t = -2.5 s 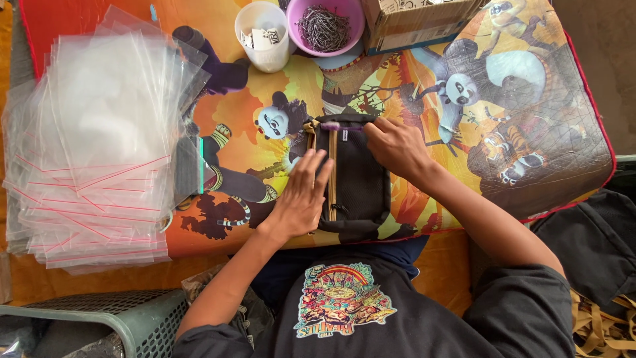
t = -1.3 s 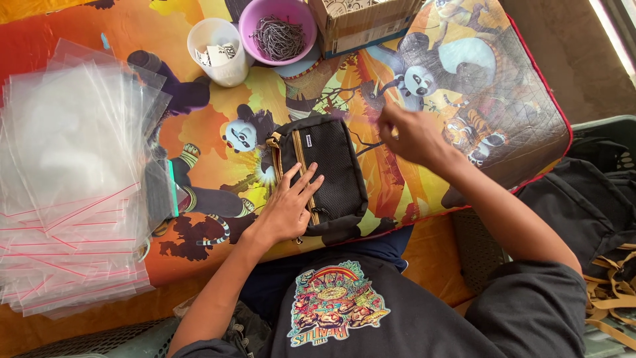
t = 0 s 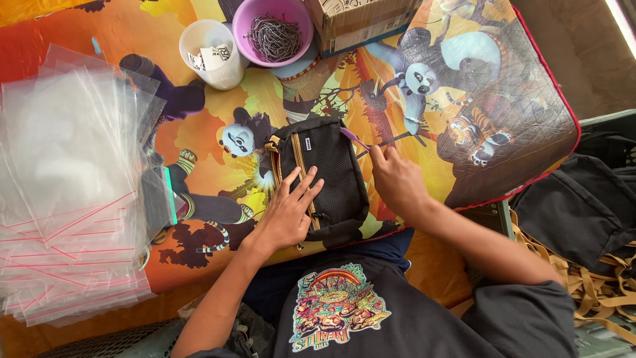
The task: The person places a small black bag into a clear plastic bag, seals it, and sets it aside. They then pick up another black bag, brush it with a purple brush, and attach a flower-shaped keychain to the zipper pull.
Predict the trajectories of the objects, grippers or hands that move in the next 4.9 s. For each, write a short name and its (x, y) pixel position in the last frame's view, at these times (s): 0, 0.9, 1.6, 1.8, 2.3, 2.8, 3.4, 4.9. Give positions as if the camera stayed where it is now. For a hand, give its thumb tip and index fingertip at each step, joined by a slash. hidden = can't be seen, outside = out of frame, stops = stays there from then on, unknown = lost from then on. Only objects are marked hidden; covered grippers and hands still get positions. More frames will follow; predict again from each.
small black zippered pouch: (320, 182) (319, 178) (318, 177) (319, 175) (319, 181) (329, 159) (317, 166) (320, 163)
purple toothbrush: (365, 147) (362, 149) (376, 199) (389, 250) (376, 202) (387, 132) (349, 132) (387, 209)
left hand: (299, 217)/(322, 182) (301, 218)/(323, 183) (304, 218)/(323, 180) (304, 217)/(323, 178) (301, 215)/(322, 182) (267, 195)/(295, 177) (293, 168)/(275, 149) (330, 197)/(334, 170)
right hand: (382, 164)/(376, 158) (370, 161)/(373, 161) (389, 217)/(392, 217) (403, 255)/(405, 257) (392, 204)/(381, 193) (382, 144)/(380, 152) (344, 144)/(357, 131) (403, 216)/(399, 213)

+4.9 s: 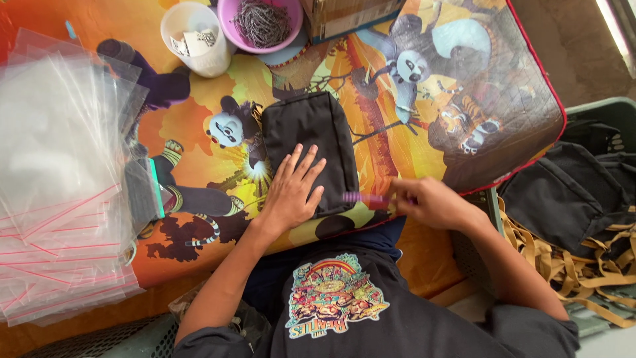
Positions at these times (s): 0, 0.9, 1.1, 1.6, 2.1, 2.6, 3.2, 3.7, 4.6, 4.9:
small black zippered pouch: (310, 154) (309, 160) (306, 160) (303, 161) (309, 160) (311, 159) (310, 158) (310, 158) (312, 166) (302, 174)
purple toothbrush: (379, 200) (319, 212) (319, 195) (319, 179) (302, 102) (325, 107) (354, 137) (371, 176) (339, 113) (313, 163)
left hand: (321, 189)/(325, 161) (291, 157)/(306, 140) (288, 156)/(304, 141) (280, 199)/(258, 148) (302, 213)/(299, 170) (312, 194)/(310, 160) (311, 195)/(312, 158) (309, 190)/(313, 159) (302, 181)/(305, 159) (263, 156)/(267, 127)
right hand: (395, 206)/(390, 203) (337, 210)/(338, 208) (334, 205)/(333, 205) (337, 180)/(338, 183) (312, 114)/(308, 110) (337, 111)/(337, 109) (372, 142)/(365, 143) (386, 190)/(385, 189) (351, 122)/(350, 118) (331, 168)/(320, 162)

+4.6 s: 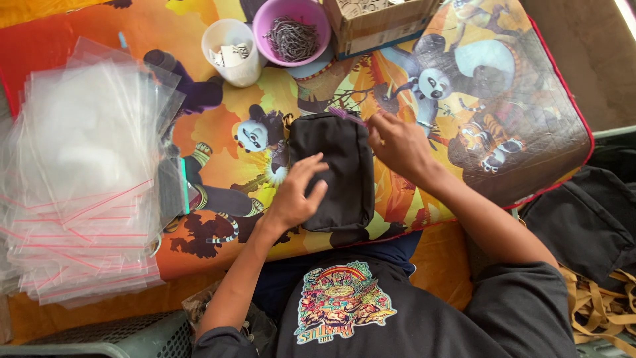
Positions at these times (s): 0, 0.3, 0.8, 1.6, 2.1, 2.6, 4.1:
small black zippered pouch: (332, 172) (322, 178) (324, 179) (329, 180) (327, 186) (331, 170) (317, 147)
purple toothbrush: (361, 122) (333, 169) (322, 167) (347, 132) (290, 164) (292, 155) (424, 117)
left hand: (321, 186)/(325, 165) (287, 159)/(292, 133) (276, 153)/(293, 133) (320, 185)/(307, 150) (261, 191)/(248, 178) (248, 204)/(247, 197) (352, 190)/(359, 182)
right hand: (372, 132)/(371, 128) (349, 175)/(340, 169) (340, 179)/(334, 173) (361, 136)/(359, 134) (295, 176)/(314, 167) (307, 169)/(323, 164) (372, 199)/(373, 189)

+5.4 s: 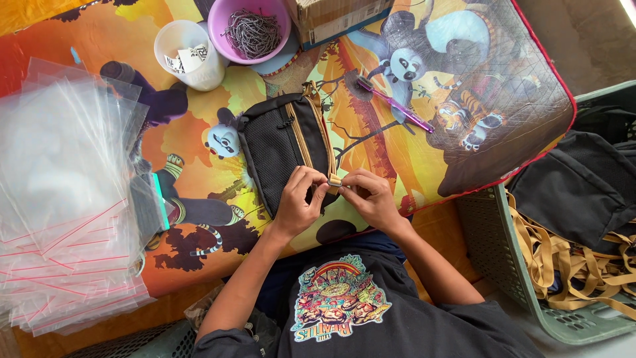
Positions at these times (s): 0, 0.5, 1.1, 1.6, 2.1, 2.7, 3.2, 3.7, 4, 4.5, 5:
small black zippered pouch: (287, 153) (287, 152) (286, 150) (286, 152) (287, 152) (289, 153) (292, 153) (290, 155) (293, 154) (292, 154) (298, 160)
left hand: (326, 180)/(327, 182) (328, 180)/(331, 176) (340, 184)/(335, 182) (337, 182)/(333, 180) (337, 183)/(333, 180) (333, 188)/(333, 185) (347, 195)/(337, 191) (347, 195)/(337, 190) (345, 192)/(337, 188) (326, 186)/(325, 187) (233, 135)/(234, 135)
right hand: (340, 187)/(339, 187) (340, 185)/(339, 183) (336, 179)/(343, 176) (337, 175)/(336, 174) (335, 193)/(334, 179) (332, 189)/(338, 184) (343, 177)/(351, 177) (343, 177)/(347, 175) (347, 179)/(348, 178) (337, 172)/(340, 169) (261, 96)/(268, 94)

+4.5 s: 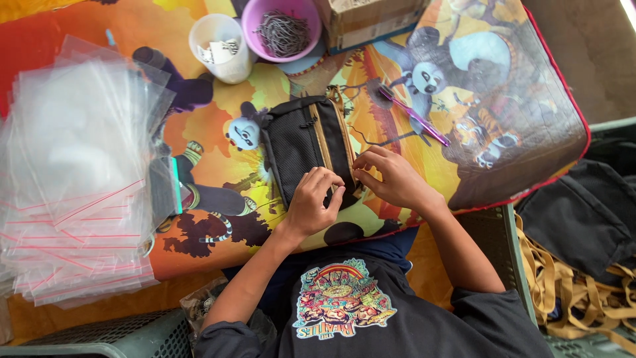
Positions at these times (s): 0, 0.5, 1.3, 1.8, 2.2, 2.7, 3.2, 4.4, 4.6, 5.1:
flower-shaped skull-and-bones tag: hidden hidden hidden hidden hidden hidden hidden (339, 8) (329, 102) (321, 162)
thin gray tag cord: hidden hidden hidden (257, 3) hidden hidden hidden hidden hidden (346, 146)
left hand: (342, 187)/(342, 187) (259, 128)/(260, 128) (229, 66)/(221, 43) (238, 64)/(236, 44) (321, 40)/(325, 15) (326, 53)/(330, 26) (314, 100)/(317, 78) (335, 59)/(350, 36) (328, 103)/(329, 79) (326, 166)/(323, 158)
right hand: (355, 174)/(357, 171) (290, 94)/(296, 93) (253, 31)/(251, 27) (251, 2)/(251, 0) outside (354, 2)/outside (363, 3)/outside (354, 19)/(365, 11) (348, 105)/(343, 101) (360, 144)/(351, 137)

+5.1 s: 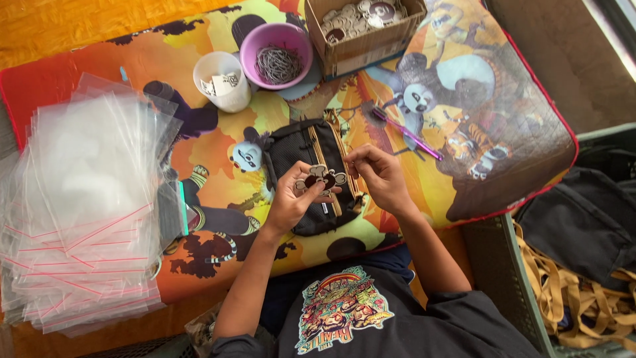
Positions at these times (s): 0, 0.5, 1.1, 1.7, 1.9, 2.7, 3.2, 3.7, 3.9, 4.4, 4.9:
flower-shaped skull-and-bones tag: (320, 181) (332, 193) (332, 193) (331, 194) (330, 194) (325, 197) (316, 197) (320, 202) stops
thin gray tag cord: (343, 165) (348, 181) (345, 183) (343, 183) (344, 182) (351, 183) (354, 188) (341, 192) (341, 190) (345, 191) (347, 188)
left hand: (325, 184)/(321, 176) (334, 196)/(331, 179) (332, 195)/(331, 180) (331, 197)/(331, 182) (331, 197)/(331, 182) (322, 191)/(328, 183) (310, 188)/(318, 183) (334, 200)/(338, 187) (341, 197)/(335, 196) (345, 195)/(339, 195) (346, 193)/(345, 193)
right hand: (356, 162)/(347, 156) (352, 181)/(348, 179) (347, 184)/(342, 187) (346, 186)/(341, 179) (347, 186)/(346, 169) (364, 178)/(361, 176) (372, 175)/(371, 171) (347, 190)/(345, 185) (346, 189)/(343, 185) (351, 184)/(350, 182) (351, 192)/(350, 191)

